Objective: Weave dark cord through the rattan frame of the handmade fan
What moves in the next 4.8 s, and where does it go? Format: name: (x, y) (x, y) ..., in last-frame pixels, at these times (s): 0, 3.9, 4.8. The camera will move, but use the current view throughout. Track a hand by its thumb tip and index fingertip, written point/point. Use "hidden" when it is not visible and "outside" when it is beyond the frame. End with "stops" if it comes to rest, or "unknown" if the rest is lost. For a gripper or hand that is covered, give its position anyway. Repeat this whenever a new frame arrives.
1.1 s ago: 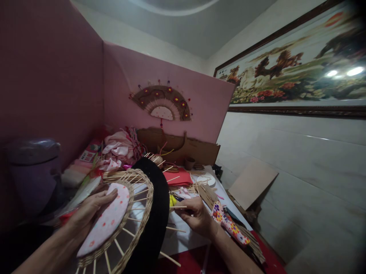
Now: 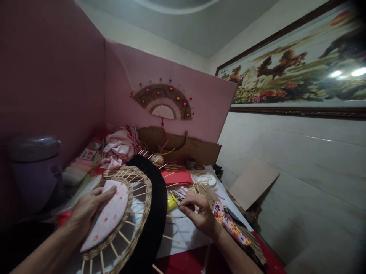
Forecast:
black yarn cord: (174, 199) (160, 223) (166, 209)
right hand: (181, 208)/(181, 211) (172, 240)/(163, 245) (172, 237)/(164, 238)

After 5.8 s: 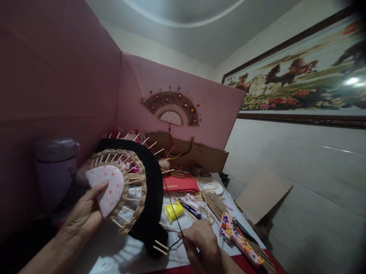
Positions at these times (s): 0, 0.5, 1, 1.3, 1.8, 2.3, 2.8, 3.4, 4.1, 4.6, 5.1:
handmade rattan fan with black woven band: hidden hidden (136, 185) (138, 186) (136, 182) (130, 174) (128, 171) (129, 170) (134, 177) (140, 184) (138, 184)
black yarn cord: (176, 217) (170, 221) (170, 222) (171, 231) (170, 230) (170, 226) (170, 230) (169, 233) (166, 234) (171, 222) (176, 229)
right hand: (185, 241)/(180, 242) (177, 246)/(165, 231) (176, 245)/(164, 238) (176, 245)/(171, 248) (175, 244)/(168, 245) (177, 249)/(169, 245) (180, 257)/(174, 257) (174, 263)/(170, 264) (171, 254)/(158, 245) (177, 229)/(170, 227) (190, 236)/(183, 229)

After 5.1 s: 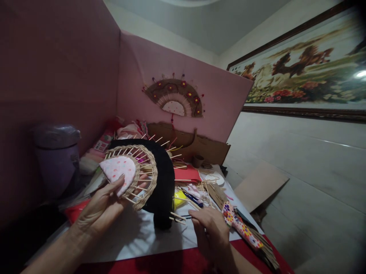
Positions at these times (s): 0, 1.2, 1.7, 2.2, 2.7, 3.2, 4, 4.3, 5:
handmade rattan fan with black woven band: (142, 174) (151, 173) (143, 167) (139, 164) (139, 164) (139, 165) (149, 174) stops
black yarn cord: (183, 216) (188, 216) (186, 202) (189, 199) (190, 200) (189, 201) (195, 207) stops
left hand: (126, 178)/(130, 167) (133, 182)/(139, 170) (137, 185)/(144, 175) (133, 184)/(143, 176) (133, 183)/(141, 175) (134, 183)/(141, 174) (141, 186)/(146, 176) (140, 186)/(147, 177) (141, 187)/(147, 179)
right hand: (196, 222)/(190, 216) (182, 220)/(186, 231) (185, 209)/(179, 210) (190, 212)/(189, 193) (190, 213)/(190, 194) (191, 213)/(189, 198) (206, 197)/(202, 194) (208, 196)/(204, 195) (204, 194)/(203, 195)

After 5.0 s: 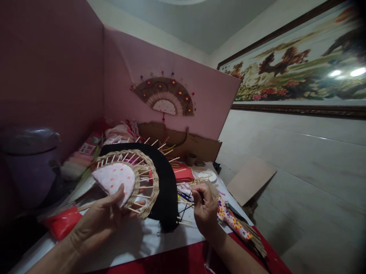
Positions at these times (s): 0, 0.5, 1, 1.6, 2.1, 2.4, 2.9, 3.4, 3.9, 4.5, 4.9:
handmade rattan fan with black woven band: (139, 177) (146, 185) (145, 195) (147, 192) (149, 187) (152, 185) (146, 196) stops
black yarn cord: (185, 209) (181, 207) (182, 211) (181, 202) hidden hidden hidden hidden hidden hidden hidden
left hand: (130, 190)/(136, 182) (137, 195)/(141, 189) (132, 195)/(138, 189) (131, 194)/(138, 187) (135, 191)/(139, 183) (139, 188)/(142, 182) (148, 227)/(147, 199) (153, 261)/(167, 230) (153, 262)/(167, 233) (149, 265)/(167, 229) (147, 266)/(165, 229)
right hand: (195, 192)/(193, 194) (182, 202)/(186, 204) (185, 205)/(185, 205) (181, 206)/(180, 210) (182, 209)/(182, 220) (179, 212)/(179, 221) (173, 211)/(172, 221) (172, 211)/(167, 217) stops

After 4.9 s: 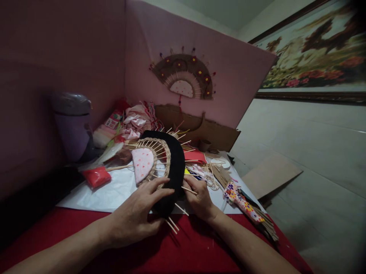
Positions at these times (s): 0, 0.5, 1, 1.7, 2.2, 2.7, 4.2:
black yarn cord: hidden hidden hidden hidden (189, 172) (191, 176) (192, 163)
left hand: (160, 217)/(177, 192) (162, 208)/(176, 187) (148, 178)/(146, 162) (151, 159)/(152, 155) (148, 159)/(150, 154) (148, 161)/(150, 157) (145, 159)/(151, 154)
right hand: (182, 181)/(179, 187) (181, 182)/(177, 186) (182, 182)/(179, 189) (190, 179)/(184, 184) (196, 173)/(188, 171) (199, 168)/(197, 172) (194, 165)/(192, 171)

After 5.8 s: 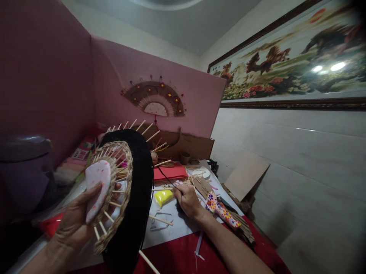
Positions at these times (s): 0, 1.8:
handmade rattan fan with black woven band: (120, 190) (128, 190)
left hand: (106, 190)/(111, 181) (107, 187)/(120, 181)

